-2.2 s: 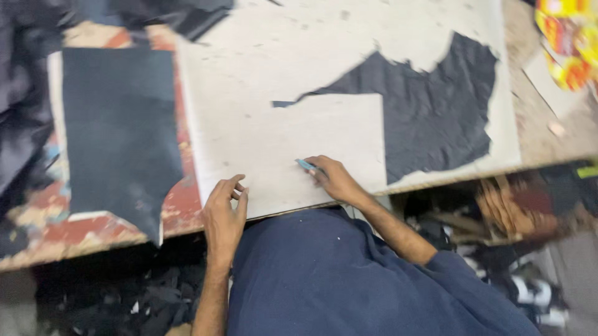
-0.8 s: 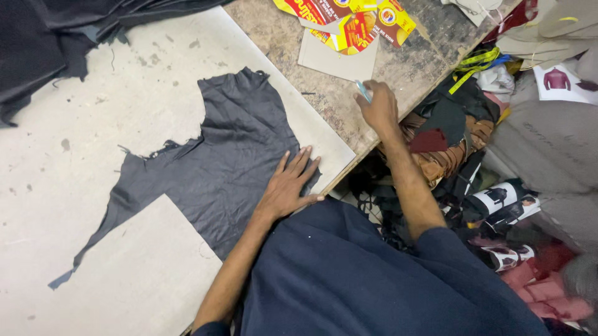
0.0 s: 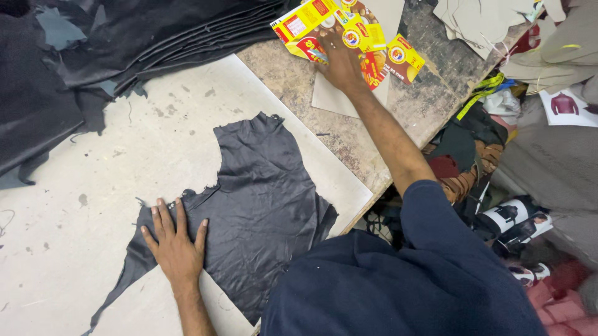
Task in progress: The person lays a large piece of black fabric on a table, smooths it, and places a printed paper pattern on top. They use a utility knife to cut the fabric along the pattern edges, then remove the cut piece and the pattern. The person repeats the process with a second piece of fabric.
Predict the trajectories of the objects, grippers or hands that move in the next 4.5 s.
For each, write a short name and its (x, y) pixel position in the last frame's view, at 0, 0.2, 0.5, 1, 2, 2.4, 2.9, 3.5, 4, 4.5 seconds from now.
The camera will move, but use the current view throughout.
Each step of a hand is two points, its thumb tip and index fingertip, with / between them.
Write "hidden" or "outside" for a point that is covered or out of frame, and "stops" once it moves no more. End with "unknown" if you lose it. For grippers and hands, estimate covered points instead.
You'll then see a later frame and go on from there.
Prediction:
blue utility knife: (319, 56) (305, 53) hidden hidden (444, 91) (438, 72) (236, 234) (295, 214) hidden hidden
yellow printed cardboard pattern: (315, 25) (315, 23) hidden hidden (440, 66) (373, 89) (257, 215) (245, 224) (326, 259) (338, 273)
left hand: (206, 221)/(176, 200) (206, 220)/(176, 199) (206, 220)/(177, 200) (205, 221)/(175, 200) (201, 218)/(173, 198) (165, 223)/(143, 202) (231, 255)/(214, 240) (229, 267)/(218, 266) (284, 321)/(285, 312) (298, 324)/(299, 316)
right hand: (311, 62)/(318, 30) (301, 54)/(308, 25) unknown

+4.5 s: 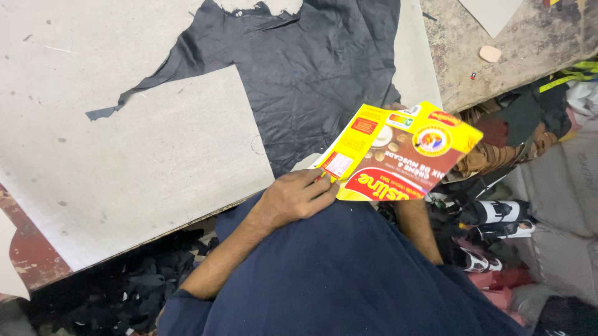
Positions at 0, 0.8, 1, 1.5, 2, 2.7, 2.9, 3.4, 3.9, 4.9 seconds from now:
blue utility knife: hidden (369, 108) (368, 104) (397, 77) (503, 134) (420, 165) (375, 149) (382, 130) (401, 94) (396, 35)
yellow printed cardboard pattern: (397, 154) (304, 93) (303, 86) (331, 55) (494, 69) (409, 80) (362, 67) (326, 131) (353, 48) (344, 34)
left hand: (326, 190)/(331, 183) (247, 101)/(252, 91) (246, 98)/(251, 85) (255, 102)/(255, 86) (308, 125)/(312, 102) outside (310, 83)/(297, 59) (272, 118)/(268, 95) (316, 91)/(297, 74) (331, 91)/(309, 64)
right hand: (428, 117)/(396, 111) (353, 115)/(368, 92) (350, 107)/(368, 78) (376, 79)/(395, 59) (484, 117)/(495, 113) (404, 147)/(441, 129) (361, 132)/(382, 120) (374, 127)/(373, 100) (385, 93)/(387, 68) (409, 38)/(380, 19)

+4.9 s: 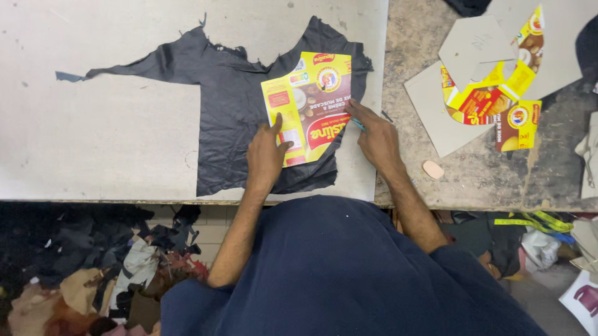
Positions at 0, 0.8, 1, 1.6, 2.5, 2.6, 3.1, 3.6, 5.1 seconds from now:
blue utility knife: (358, 124) (358, 122) (356, 122) (361, 119) (364, 83) (355, 65) (354, 68) hidden (370, 50)
left hand: (289, 146)/(278, 116) (286, 143)/(281, 117) (278, 122)/(280, 113) (278, 145)/(283, 101) (307, 102)/(333, 82) (306, 101)/(333, 83) (306, 141)/(346, 87) (312, 146)/(347, 89) (305, 138)/(338, 80)
right hand: (369, 131)/(348, 106) (363, 126)/(346, 105) (362, 125)/(345, 105) (355, 116)/(343, 103) (364, 93)/(367, 75) (353, 73)/(357, 56) (350, 69)/(353, 55) (368, 157)/(363, 141) (382, 58)/(372, 50)

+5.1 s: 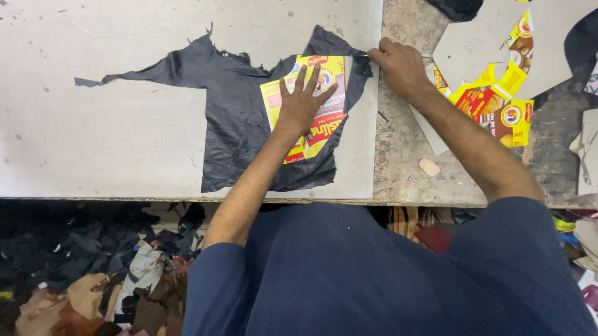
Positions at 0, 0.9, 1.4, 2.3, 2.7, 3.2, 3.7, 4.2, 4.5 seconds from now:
blue utility knife: (368, 55) (270, 84) hidden hidden (281, 106) (291, 147) (301, 172) (337, 156) (365, 144)
left hand: (308, 140)/(338, 83) (313, 127)/(314, 106) (308, 129)/(311, 98) (294, 104)/(298, 100) (282, 91)/(307, 84) (319, 89)/(312, 86) (303, 137)/(324, 111) (305, 140)/(330, 118) (310, 133)/(337, 114)
right hand: (380, 62)/(371, 55) (282, 87)/(274, 80) (303, 91)/(292, 82) (351, 90)/(346, 83) (274, 104)/(277, 92) (287, 147)/(287, 136) (305, 182)/(302, 172) (358, 163)/(343, 155) (371, 157)/(370, 147)

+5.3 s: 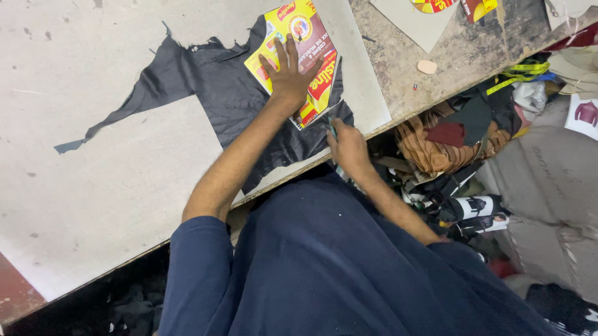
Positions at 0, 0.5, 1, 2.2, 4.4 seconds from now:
blue utility knife: (333, 129) (360, 88) (415, 54) outside hidden
yellow printed cardboard pattern: (295, 61) (291, 62) (310, 26) outside outside
black leather panel: hidden hidden (311, 80) outside outside
left hand: (302, 96)/(320, 56) (289, 46)/outside (301, 3)/outside (264, 121)/(222, 113) (243, 188)/(237, 178)
right hand: (328, 129)/(332, 117) (358, 98)/(357, 86) (418, 61)/(419, 51) outside outside

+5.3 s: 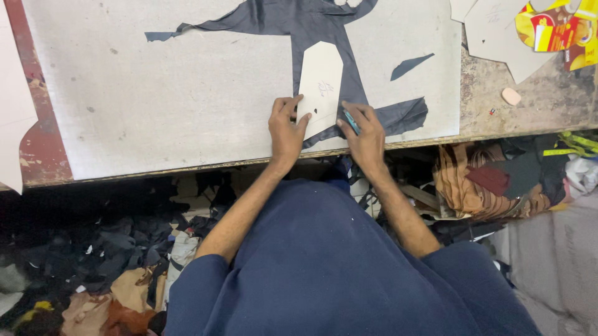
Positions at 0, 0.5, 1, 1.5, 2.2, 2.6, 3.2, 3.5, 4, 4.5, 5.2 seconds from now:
blue utility knife: (351, 121) (340, 109) (344, 117) (343, 113) (345, 114) (346, 107) (350, 128) (398, 92) (357, 24) (381, 15) (394, 62)
left hand: (310, 117)/(301, 96) (300, 140)/(299, 113) (300, 150)/(298, 113) (297, 153)/(298, 116) (298, 152)/(301, 117) (303, 137)/(311, 106) (303, 143)/(323, 98) (304, 145)/(325, 98) (323, 107)/(334, 75) (315, 103)/(332, 67) (312, 109)/(332, 67)
right hand: (339, 123)/(343, 107) (331, 116)/(331, 93) (333, 116)/(336, 101) (331, 117)/(333, 98) (330, 118)/(334, 100) (344, 120)/(342, 106) (318, 149)/(311, 145) (363, 117)/(356, 115) (317, 48)/(318, 44) (341, 33)/(335, 31) (348, 52)/(346, 48)

